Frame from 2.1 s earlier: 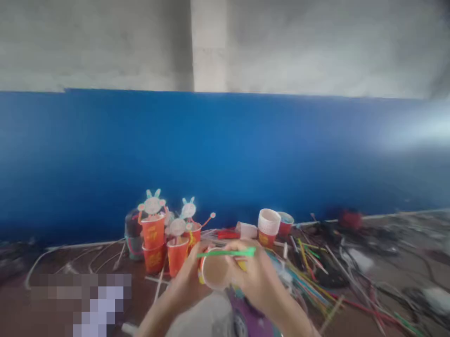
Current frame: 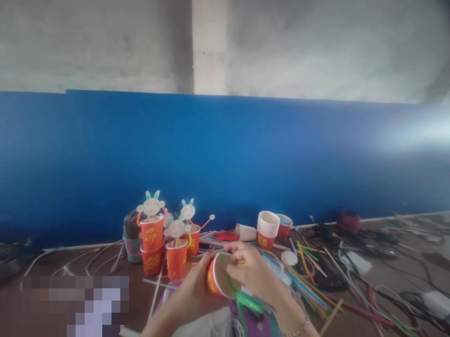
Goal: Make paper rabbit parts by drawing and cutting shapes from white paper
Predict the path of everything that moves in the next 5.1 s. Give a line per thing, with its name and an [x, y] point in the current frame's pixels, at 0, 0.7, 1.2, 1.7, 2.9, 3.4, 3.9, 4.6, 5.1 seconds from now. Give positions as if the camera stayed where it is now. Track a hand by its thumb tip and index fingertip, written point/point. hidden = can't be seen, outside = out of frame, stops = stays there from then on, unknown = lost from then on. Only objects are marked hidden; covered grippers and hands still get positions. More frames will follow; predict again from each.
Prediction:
red paper cup: [219, 274] [219, 275] [222, 275] [221, 276] [224, 287] [204, 248] [206, 256] [212, 265] [210, 261]
green bent straws: [239, 297] [240, 297] [241, 299] [237, 295] [238, 292] [215, 239] [215, 247] [216, 254] [213, 248]
left hand: [232, 305]/[228, 258] [233, 298]/[229, 259] [232, 296]/[228, 260] [231, 296]/[227, 267] [235, 308]/[233, 283] [213, 258]/[208, 236] [222, 278]/[206, 234] [224, 289]/[223, 250] [219, 271]/[217, 247]
right hand: [228, 266]/[228, 277] [228, 265]/[224, 274] [228, 266]/[223, 277] [226, 255]/[224, 270] [229, 241]/[226, 247] [232, 269]/[233, 284] [234, 255]/[227, 252] [230, 259]/[220, 258] [237, 263]/[229, 256]

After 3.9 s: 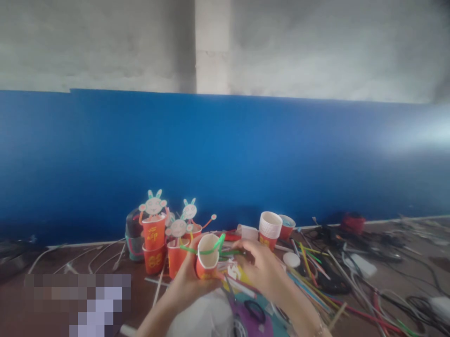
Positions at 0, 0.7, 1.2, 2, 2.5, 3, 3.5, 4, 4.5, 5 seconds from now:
red paper cup: [207, 256] [214, 265] [212, 262] [219, 262] [220, 268] [222, 272] [222, 273] [228, 284] [232, 288] [220, 282]
green bent straws: [217, 247] [217, 254] [215, 248] [223, 262] [236, 285] [241, 295] [242, 294] [243, 303] [234, 279] [223, 253]
left hand: [223, 279]/[208, 234] [226, 290]/[224, 251] [221, 272]/[218, 247] [217, 278]/[218, 244] [219, 286]/[220, 248] [220, 287]/[222, 253] [219, 287]/[222, 255] [226, 301]/[226, 266] [241, 329]/[235, 273] [216, 289]/[230, 271]
right hand: [236, 256]/[228, 253] [232, 259]/[221, 259] [239, 263]/[231, 257] [235, 251]/[226, 250] [229, 252]/[229, 244] [241, 274]/[233, 271] [237, 272]/[229, 270] [235, 245]/[236, 258] [237, 234]/[236, 245] [232, 242]/[228, 241]

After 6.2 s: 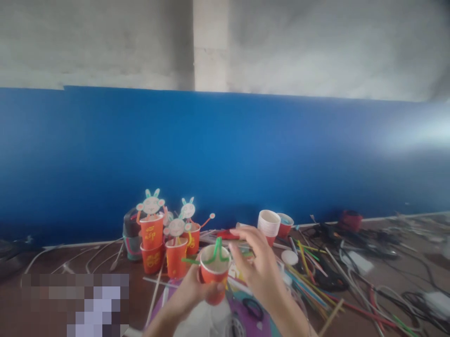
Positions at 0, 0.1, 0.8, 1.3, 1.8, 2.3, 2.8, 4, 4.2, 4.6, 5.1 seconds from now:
red paper cup: [214, 271] [218, 275] [218, 271] [218, 268] [223, 280] [222, 277] [223, 279] [224, 289] [224, 289] [206, 256] [198, 249]
green bent straws: [217, 253] [222, 257] [207, 271] [225, 257] [224, 257] [224, 257] [226, 260] [229, 265] [229, 264] [202, 234] [192, 226]
left hand: [227, 284]/[227, 267] [234, 293]/[229, 270] [241, 287]/[238, 268] [234, 288]/[230, 262] [236, 297]/[235, 277] [236, 295]/[234, 268] [239, 303]/[236, 277] [221, 269]/[216, 265] [220, 269]/[217, 259] [210, 253]/[206, 240] [200, 244]/[196, 238]
right hand: [236, 245]/[231, 235] [227, 255]/[223, 238] [217, 270]/[212, 280] [219, 262]/[215, 238] [225, 251]/[226, 255] [229, 259]/[226, 260] [227, 269]/[223, 271] [227, 274]/[215, 277] [227, 271]/[216, 273] [237, 242]/[237, 245] [215, 292]/[212, 298]

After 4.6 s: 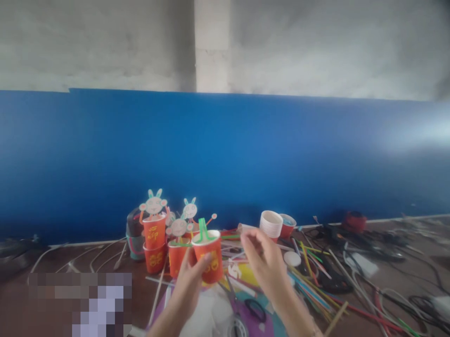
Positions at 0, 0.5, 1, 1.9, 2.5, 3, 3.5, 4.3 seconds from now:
red paper cup: [208, 256] [200, 249] [206, 255] [209, 258] [223, 275] [221, 272] [216, 273] [227, 283]
green bent straws: [204, 234] [194, 227] [204, 233] [206, 237] [233, 269] [225, 260] [216, 252] [230, 261]
left hand: [212, 253]/[208, 240] [201, 245]/[198, 238] [210, 249]/[200, 232] [215, 255]/[205, 235] [236, 296]/[231, 254] [233, 293]/[229, 259] [221, 286]/[221, 258] [238, 309]/[236, 279]
right hand: [239, 243]/[239, 245] [216, 293]/[214, 299] [222, 302]/[222, 311] [235, 291]/[236, 299] [230, 274]/[226, 288] [239, 266]/[228, 255] [236, 261]/[238, 275] [228, 260]/[230, 267]

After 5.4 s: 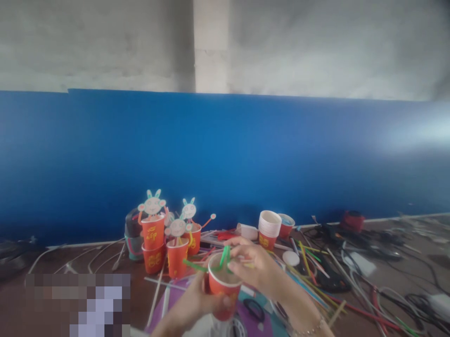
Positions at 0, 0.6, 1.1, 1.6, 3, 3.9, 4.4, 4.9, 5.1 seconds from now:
red paper cup: [224, 285] [214, 267] [214, 264] [218, 267] [223, 253] [236, 297] [226, 290] [217, 276] [217, 274]
green bent straws: [224, 259] [210, 255] [212, 259] [221, 268] [224, 256] [230, 264] [227, 262] [221, 263] [223, 260]
left hand: [233, 303]/[236, 278] [226, 287]/[225, 265] [228, 280]/[221, 249] [233, 280]/[222, 250] [209, 255]/[202, 242] [221, 296]/[224, 295] [218, 292]/[216, 292] [213, 293]/[209, 292] [216, 287]/[213, 289]
right hand: [231, 261]/[225, 262] [242, 237]/[238, 237] [222, 272]/[221, 243] [218, 270]/[215, 272] [223, 255]/[221, 258] [230, 270]/[224, 276] [230, 269]/[218, 265] [227, 271]/[212, 262] [228, 265]/[215, 253]

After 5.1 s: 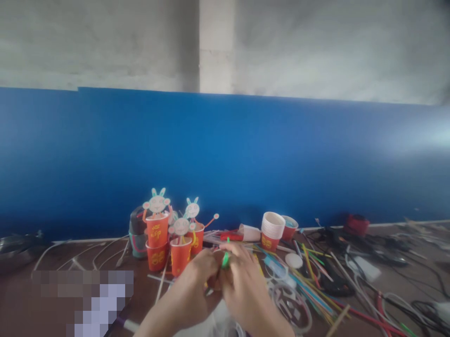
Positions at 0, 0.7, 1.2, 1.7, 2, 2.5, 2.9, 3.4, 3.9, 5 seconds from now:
red paper cup: [220, 273] [221, 259] [223, 258] [226, 261] [226, 264] [221, 266] [225, 261] [231, 276] [226, 268] [210, 258]
green bent straws: [226, 260] [219, 267] [218, 266] [218, 262] [219, 264] [222, 275] [241, 245] [235, 250] [226, 247] [206, 236]
left hand: [219, 287]/[216, 288] [208, 256]/[208, 263] [211, 260]/[214, 270] [214, 267]/[217, 275] [213, 266]/[217, 274] [206, 259]/[205, 269] [233, 279]/[220, 248] [240, 294]/[235, 262] [240, 287]/[228, 255] [221, 259]/[212, 245]
right hand: [231, 265]/[218, 252] [233, 269]/[215, 259] [221, 266]/[216, 272] [225, 271]/[219, 278] [226, 270]/[215, 274] [234, 283]/[216, 258] [231, 246]/[227, 252] [231, 250]/[236, 266] [241, 240]/[235, 245] [239, 263]/[246, 282]

